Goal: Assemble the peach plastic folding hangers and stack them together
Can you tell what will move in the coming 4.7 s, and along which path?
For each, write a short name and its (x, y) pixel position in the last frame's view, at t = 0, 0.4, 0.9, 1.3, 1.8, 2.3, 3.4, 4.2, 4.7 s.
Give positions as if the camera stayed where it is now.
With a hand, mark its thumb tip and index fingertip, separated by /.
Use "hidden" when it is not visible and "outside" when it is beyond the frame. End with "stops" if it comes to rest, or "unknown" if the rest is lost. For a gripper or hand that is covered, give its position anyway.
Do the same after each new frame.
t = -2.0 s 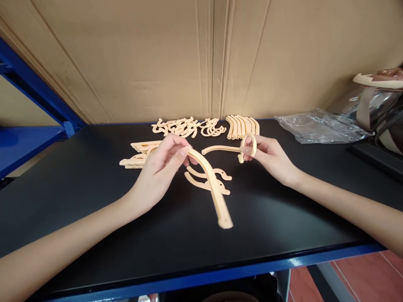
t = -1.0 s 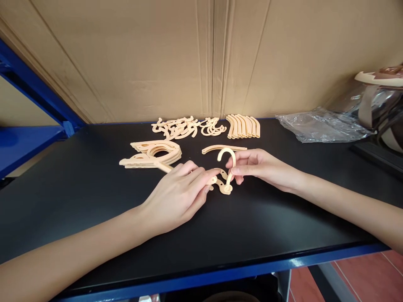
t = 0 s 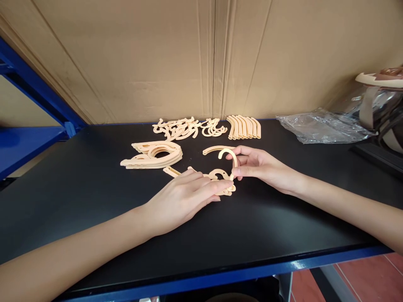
peach curved hanger arm: (175, 174) (172, 175) (186, 184) (189, 187) (189, 188) (181, 184) (177, 181) (181, 188) (178, 183)
peach hanger hook: (234, 157) (235, 156) (236, 155) (235, 156) (233, 158) (228, 149) (217, 142) (222, 150) (221, 149)
peach curved hanger arm: (224, 148) (224, 148) (224, 148) (224, 148) (224, 148) (224, 147) (229, 168) (230, 173) (230, 173)
left hand: (217, 195)/(231, 186) (217, 194)/(225, 190) (214, 192)/(221, 185) (214, 193)/(219, 182) (214, 194)/(212, 191) (203, 183)/(209, 174) (202, 177)/(208, 162) (211, 178)/(212, 181) (212, 178)/(215, 178)
right hand: (232, 173)/(226, 160) (232, 173)/(231, 162) (232, 170)/(230, 154) (231, 171)/(228, 154) (230, 175)/(227, 157) (238, 157)/(228, 153) (232, 172)/(228, 169) (233, 176)/(230, 172) (233, 176)/(228, 170)

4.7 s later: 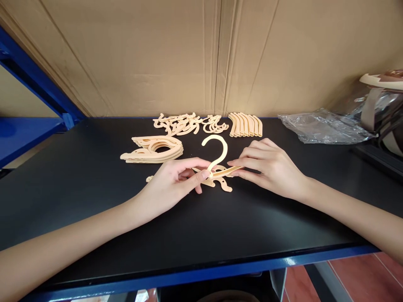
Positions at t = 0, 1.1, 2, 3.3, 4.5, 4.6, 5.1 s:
peach curved hanger arm: (179, 178) (181, 180) (183, 184) (181, 180) (226, 183) (224, 183) (234, 158)
peach hanger hook: (224, 145) (226, 150) (230, 155) (227, 153) (225, 158) (221, 163) (235, 140)
peach curved hanger arm: (232, 169) (232, 172) (233, 178) (232, 184) (227, 150) (224, 156) (239, 134)
left hand: (214, 173)/(216, 174) (218, 179)/(219, 183) (218, 182)/(215, 189) (215, 184)/(212, 176) (215, 182)/(216, 178) (214, 181)/(214, 178) (207, 171)/(207, 151)
right hand: (234, 173)/(229, 166) (236, 174)/(233, 168) (238, 181)/(230, 175) (237, 187)/(241, 193) (235, 176)/(241, 177) (235, 188)/(234, 186) (240, 170)/(243, 166)

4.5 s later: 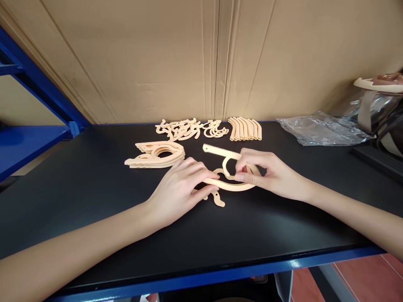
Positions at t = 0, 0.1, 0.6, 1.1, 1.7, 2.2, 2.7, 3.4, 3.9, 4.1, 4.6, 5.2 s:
peach curved hanger arm: (228, 186) (225, 186) (234, 161) (235, 163) (233, 164) (230, 166) (228, 165) (227, 171) (227, 176) stops
peach hanger hook: (226, 162) (222, 167) (235, 144) (234, 146) (232, 149) (229, 155) (228, 155) (225, 156) (223, 155) stops
peach curved hanger arm: (228, 154) (225, 160) (238, 138) (239, 141) (231, 148) (229, 153) (227, 153) (223, 154) (222, 153) (222, 153) (223, 150) (224, 149)
peach notched hanger end piece: (212, 194) (212, 194) (212, 194) (210, 192) (214, 186) (209, 185) (206, 175) (204, 169) (199, 175) (200, 178) stops
left hand: (217, 186)/(218, 181) (216, 185)/(216, 181) (209, 174)/(209, 156) (211, 194)/(217, 192) (217, 193)/(222, 185) (211, 181)/(215, 179) (206, 176)/(199, 188) (204, 168)/(201, 175) (214, 183)/(194, 184) (214, 181)/(195, 187) stops
right hand: (236, 179)/(242, 180) (236, 190)/(236, 189) (241, 173)/(243, 169) (242, 173)/(244, 168) (244, 171)/(241, 167) (239, 170)/(236, 166) (239, 168)/(236, 167) (238, 174)/(235, 173) (238, 177)/(236, 177) stops

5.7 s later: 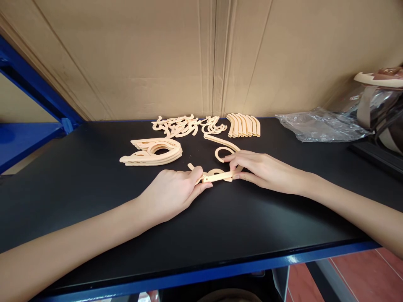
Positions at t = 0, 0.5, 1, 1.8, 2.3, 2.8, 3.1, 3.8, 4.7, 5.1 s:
peach curved hanger arm: (224, 175) (224, 177) (226, 178) (226, 179) (226, 181) (229, 184) (227, 184) (228, 192) (226, 189) (224, 187)
peach hanger hook: (220, 149) (220, 151) (220, 152) (220, 153) (220, 152) (220, 156) (222, 156) (222, 155) (226, 166) (228, 167)
peach curved hanger arm: (224, 143) (223, 145) (224, 145) (225, 145) (225, 144) (225, 147) (225, 150) (225, 154) (223, 165) (230, 165)
peach notched hanger end piece: (199, 179) (201, 181) hidden hidden hidden (207, 166) (213, 172) (210, 177) (224, 181) (221, 177)
left hand: (206, 184)/(194, 183) (207, 185)/(193, 183) (206, 186)/(196, 189) (205, 189)/(197, 191) (201, 189)/(198, 193) (194, 181)/(207, 186) (194, 187)/(210, 186) (204, 201)/(223, 180) (205, 186)/(223, 181) (206, 176)/(211, 166)
right hand: (235, 176)/(235, 178) (236, 178)/(234, 179) (237, 178)/(237, 181) (237, 179)/(237, 181) (237, 180)/(236, 180) (236, 161)/(235, 156) (234, 164)/(232, 155) (234, 164)/(232, 157) (238, 171)/(227, 165) (239, 196)/(243, 185)

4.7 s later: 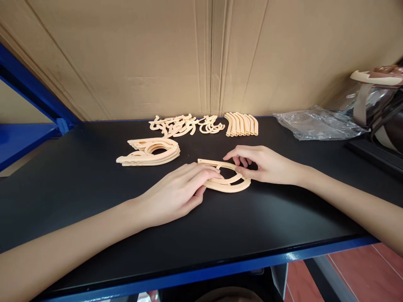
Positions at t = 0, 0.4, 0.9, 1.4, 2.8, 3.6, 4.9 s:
peach curved hanger arm: (224, 188) (222, 186) (222, 163) (221, 162) (203, 169) (198, 161) (202, 163)
peach hanger hook: (224, 165) (225, 165) (230, 154) (227, 155) (215, 175) (210, 175) (206, 172)
peach curved hanger arm: (220, 164) (227, 164) (231, 153) (229, 152) (218, 190) (215, 186) (215, 180)
peach notched hanger end piece: (222, 180) (219, 176) (221, 156) (221, 156) (210, 168) (207, 161) (212, 166)
peach notched hanger end piece: hidden hidden (207, 173) (222, 199) (245, 176) (264, 171) (243, 160)
left hand: (203, 185)/(220, 180) (204, 175)/(209, 165) (203, 177)/(207, 168) (210, 211)/(227, 208) (207, 185)/(214, 178) (187, 174)/(204, 169) (209, 187)/(218, 180)
right hand: (236, 170)/(225, 164) (237, 195)/(241, 183) (233, 176)/(247, 176) (231, 176)/(241, 175) (235, 169)/(222, 168) (250, 173)/(251, 169) (240, 165)/(244, 165)

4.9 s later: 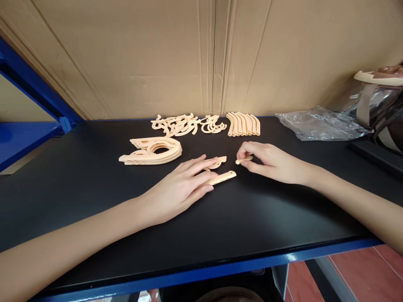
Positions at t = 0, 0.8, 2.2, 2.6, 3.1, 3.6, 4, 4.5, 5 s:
peach curved hanger arm: (205, 163) (205, 161) (210, 166) (211, 168) stops
peach notched hanger end piece: (214, 165) (213, 164) (215, 170) (216, 172) (218, 174) stops
peach notched hanger end piece: (246, 159) (240, 166) (237, 173) (238, 176) (238, 178) (239, 179) (239, 179) (240, 181) (241, 183)
left hand: (211, 186)/(220, 179) (209, 181)/(212, 182) (211, 185)/(213, 183) (210, 186)/(214, 184) stops
right hand: (242, 165)/(246, 165) (236, 176)/(235, 177) (234, 177)/(245, 176) (233, 181)/(246, 177) (233, 184)/(246, 178) (232, 183)/(247, 178) (232, 183)/(248, 179) (231, 185)/(249, 181) (231, 185)/(250, 183)

